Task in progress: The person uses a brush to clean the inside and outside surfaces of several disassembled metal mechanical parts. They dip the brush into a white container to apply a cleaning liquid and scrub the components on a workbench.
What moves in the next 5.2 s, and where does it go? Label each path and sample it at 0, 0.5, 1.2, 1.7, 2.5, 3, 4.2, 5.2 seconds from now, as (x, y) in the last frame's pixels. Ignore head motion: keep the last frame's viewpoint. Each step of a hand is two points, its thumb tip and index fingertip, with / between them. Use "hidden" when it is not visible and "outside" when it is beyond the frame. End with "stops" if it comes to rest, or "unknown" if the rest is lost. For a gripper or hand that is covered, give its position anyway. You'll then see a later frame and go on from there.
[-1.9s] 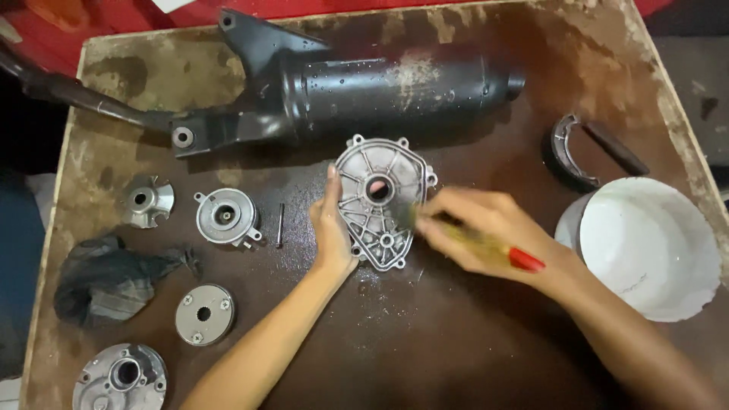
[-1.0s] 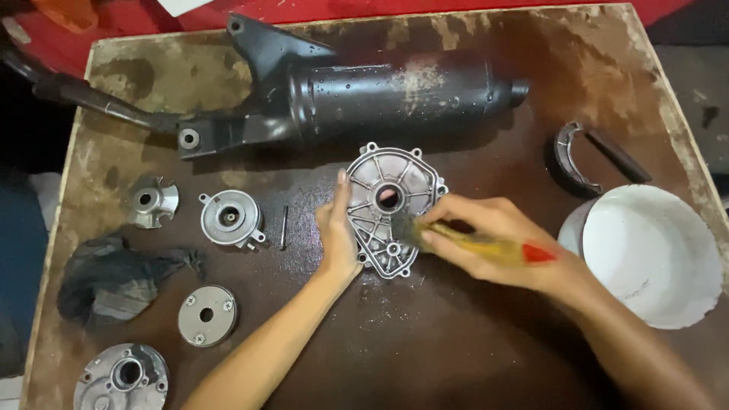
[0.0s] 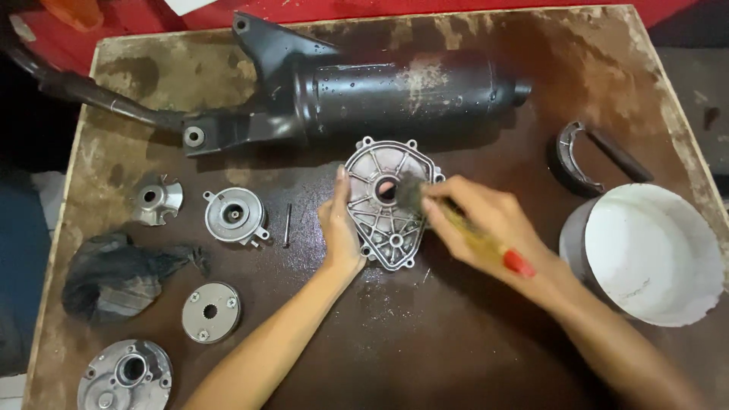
yellow paintbrush with red tip: (467, 231) (450, 208) (439, 221) (465, 226) (480, 239) (480, 233) (460, 251) (466, 243)
left hand: (340, 173)/(372, 182) (345, 177)/(376, 193) (348, 176)/(376, 191) (336, 174)/(366, 185) (326, 170)/(361, 169) (333, 173)/(367, 178) (340, 175)/(370, 185) (340, 177)/(368, 178)
right hand: (427, 209)/(427, 195) (404, 198)/(403, 181) (397, 212)/(394, 194) (423, 200)/(421, 183) (434, 213)/(430, 199) (445, 207)/(444, 189) (416, 251)/(410, 233) (418, 238)/(412, 223)

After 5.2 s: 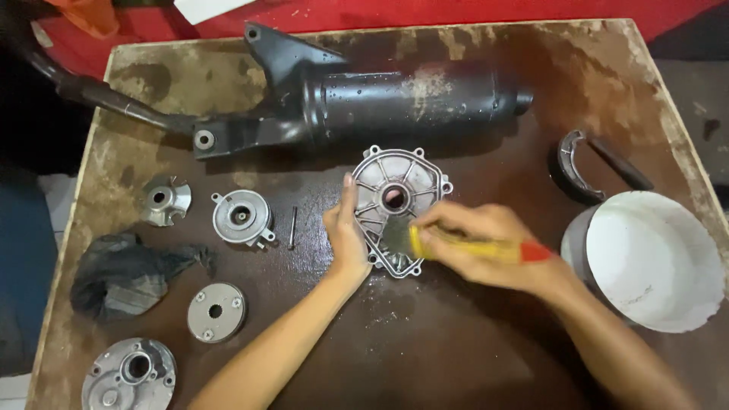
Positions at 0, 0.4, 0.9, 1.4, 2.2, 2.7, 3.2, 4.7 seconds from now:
yellow paintbrush with red tip: (469, 246) (486, 234) (489, 230) (483, 232) (481, 240) stops
right hand: (423, 240)/(417, 226) (451, 211)/(445, 196) (450, 214)/(443, 199) (439, 234)/(429, 224) (432, 241)/(424, 231) (435, 234)/(430, 217) (444, 217)/(439, 196) (433, 249)/(420, 226)

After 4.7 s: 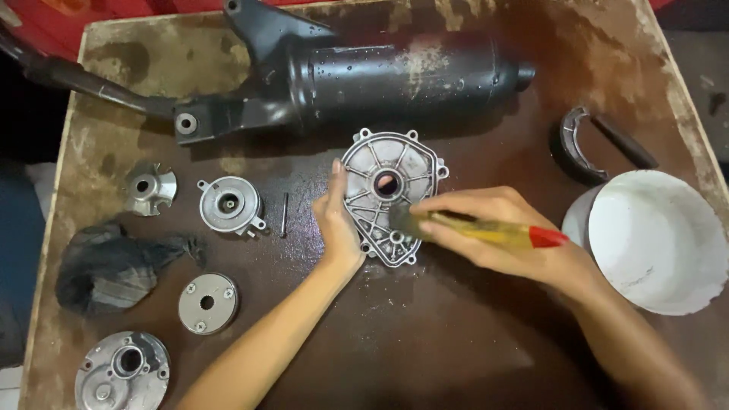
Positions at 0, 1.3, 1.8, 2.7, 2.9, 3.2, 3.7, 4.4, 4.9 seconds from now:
right hand: (428, 236)/(415, 213) (434, 235)/(421, 223) (437, 210)/(430, 199) (430, 219)/(419, 208) (428, 221)/(417, 192) (429, 221)/(418, 193) (432, 216)/(424, 188) (438, 195)/(435, 168) (427, 211)/(420, 187)

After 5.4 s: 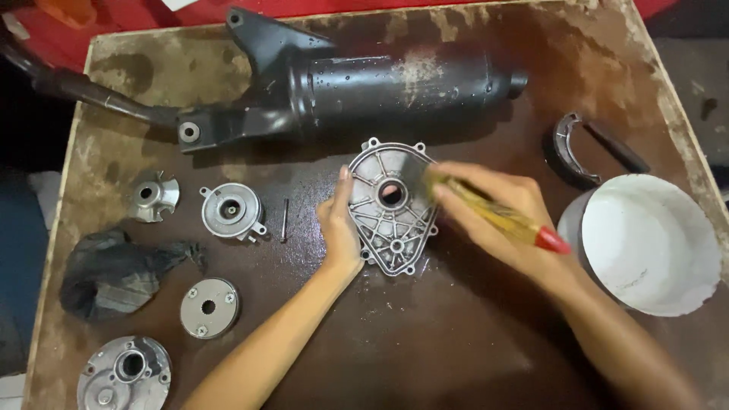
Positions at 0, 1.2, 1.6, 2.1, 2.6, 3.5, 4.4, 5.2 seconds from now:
ribbed silver metal gearbox cover: (393, 206) (391, 210) (396, 205) (393, 203) (391, 202) (388, 201) (383, 195) (389, 201)
yellow paintbrush with red tip: (487, 210) (432, 217) (436, 227) (433, 248) (436, 248) (472, 219) (470, 213) (447, 245)
right hand: (434, 205)/(425, 176) (396, 202)/(388, 171) (390, 230)/(377, 207) (388, 244)/(373, 217) (394, 225)/(384, 208) (424, 232)/(423, 227) (433, 203)/(428, 200) (400, 233)/(397, 226)

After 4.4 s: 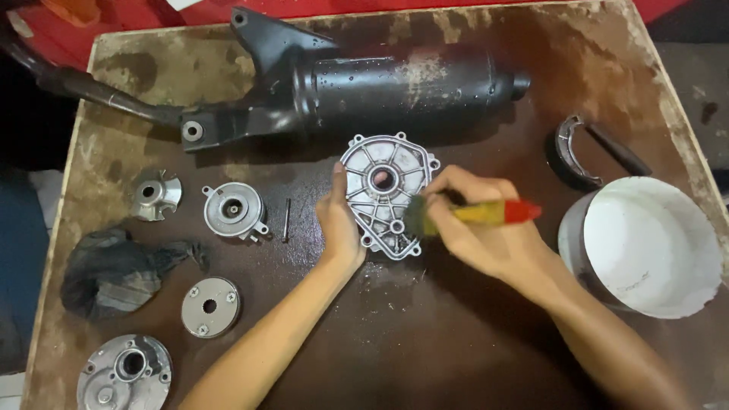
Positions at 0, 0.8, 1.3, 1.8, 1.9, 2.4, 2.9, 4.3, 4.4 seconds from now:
ribbed silver metal gearbox cover: (386, 195) (392, 201) (395, 206) (389, 206) (388, 203) (383, 203) (385, 202) (398, 212) (397, 210)
yellow paintbrush with red tip: (474, 213) (451, 244) (469, 236) (513, 212) (606, 205) (682, 207) (703, 218) (491, 228) (500, 211)
right hand: (437, 203)/(432, 200) (405, 232)/(401, 225) (425, 233)/(421, 227) (466, 209)/(458, 203) (530, 184)/(520, 173) (635, 206)/(625, 199) (630, 177)/(624, 158) (439, 224)/(431, 213) (448, 202)/(449, 196)

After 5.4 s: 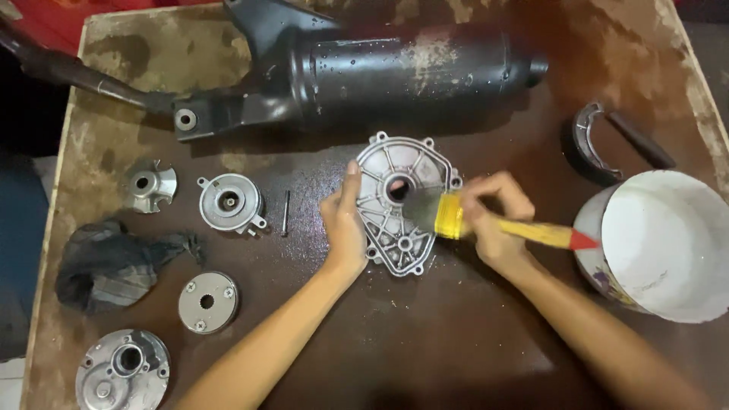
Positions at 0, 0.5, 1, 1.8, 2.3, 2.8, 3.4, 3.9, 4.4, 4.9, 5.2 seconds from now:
yellow paintbrush with red tip: (499, 224) (502, 224) (508, 224) (504, 218) (499, 228) (500, 228) (505, 216) (502, 218) (504, 219) (508, 215) (508, 212)
right hand: (462, 211)/(463, 211) (465, 208)/(466, 205) (470, 207)/(469, 205) (466, 206)/(470, 204) (464, 209)/(472, 211) (467, 202)/(473, 203) (469, 210)/(469, 207) (468, 214)/(470, 212) (468, 214)/(469, 210) (473, 209)/(472, 206) (487, 192)/(486, 186)

